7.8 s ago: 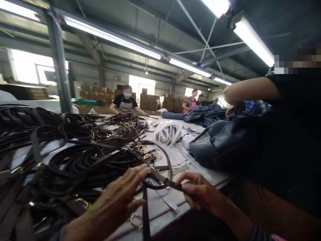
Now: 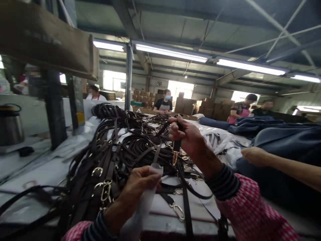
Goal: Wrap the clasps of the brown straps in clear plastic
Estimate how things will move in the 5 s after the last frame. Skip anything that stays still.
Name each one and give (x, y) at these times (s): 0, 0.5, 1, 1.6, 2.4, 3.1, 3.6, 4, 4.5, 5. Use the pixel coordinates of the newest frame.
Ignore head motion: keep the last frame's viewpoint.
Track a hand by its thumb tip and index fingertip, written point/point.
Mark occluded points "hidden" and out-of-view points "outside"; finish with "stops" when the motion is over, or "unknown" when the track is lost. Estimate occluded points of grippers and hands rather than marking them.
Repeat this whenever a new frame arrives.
brown strap with gold clasps: (178, 142) (160, 148) (161, 149) (154, 166) (146, 173) (145, 179) (150, 180) (141, 184) (141, 171) (149, 166)
clear plastic sleeve: (144, 204) (136, 218) (139, 214) (132, 204) (114, 235) (113, 238) outside (116, 222) (110, 240) (115, 229)
left hand: (163, 177)/(160, 181) (157, 185)/(153, 191) (158, 183)/(155, 188) (147, 170)/(151, 175) (131, 191)/(133, 212) (123, 186)/(136, 187) (134, 207)/(130, 237) (138, 225)/(137, 227) (138, 230)/(129, 240) (137, 225)/(133, 232)
right hand: (176, 117)/(172, 121) (163, 121)/(157, 128) (164, 123)/(159, 129) (157, 148)/(149, 150) (139, 185)/(140, 183) (137, 188)/(136, 188) (137, 198)/(141, 190) (139, 187)/(132, 186) (134, 200)/(131, 198) (136, 184)/(140, 182)

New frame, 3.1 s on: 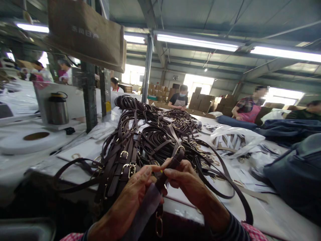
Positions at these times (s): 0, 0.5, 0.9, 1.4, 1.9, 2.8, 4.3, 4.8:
brown strap with gold clasps: (172, 166) (177, 169) (169, 170) (170, 159) (176, 155) (171, 146) (156, 77) (145, 110)
clear plastic sleeve: (146, 209) (144, 215) (147, 197) (145, 210) (149, 203) (146, 184) hidden hidden
left hand: (153, 169)/(161, 172) (161, 189)/(157, 212) (167, 204)/(164, 206) (169, 208)/(160, 214) (169, 204)/(163, 208) (160, 154)/(157, 163) unknown
right hand: (166, 173)/(163, 173) (167, 182)/(169, 175) (170, 172)/(161, 170) (167, 182)/(162, 180) (166, 169)/(168, 168) (175, 131)/(163, 140) (170, 52)/(156, 56) (187, 94)/(188, 103)

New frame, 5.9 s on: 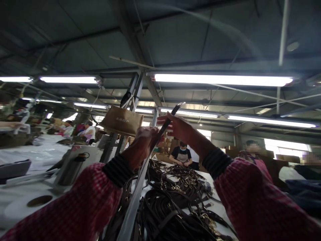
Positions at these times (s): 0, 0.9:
brown strap with gold clasps: (159, 136) (153, 179)
clear plastic sleeve: (136, 194) (146, 200)
left hand: (159, 129)/(160, 130) (173, 143)/(169, 146)
right hand: (164, 113)/(160, 120) (166, 126)/(169, 130)

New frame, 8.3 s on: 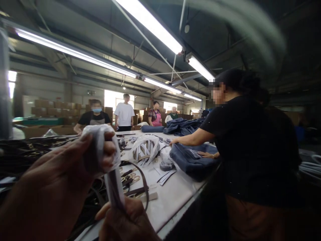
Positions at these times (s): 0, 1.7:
brown strap with gold clasps: (98, 151) (159, 193)
clear plastic sleeve: (106, 158) (158, 195)
right hand: (111, 209)/(101, 214) (173, 194)/(157, 196)

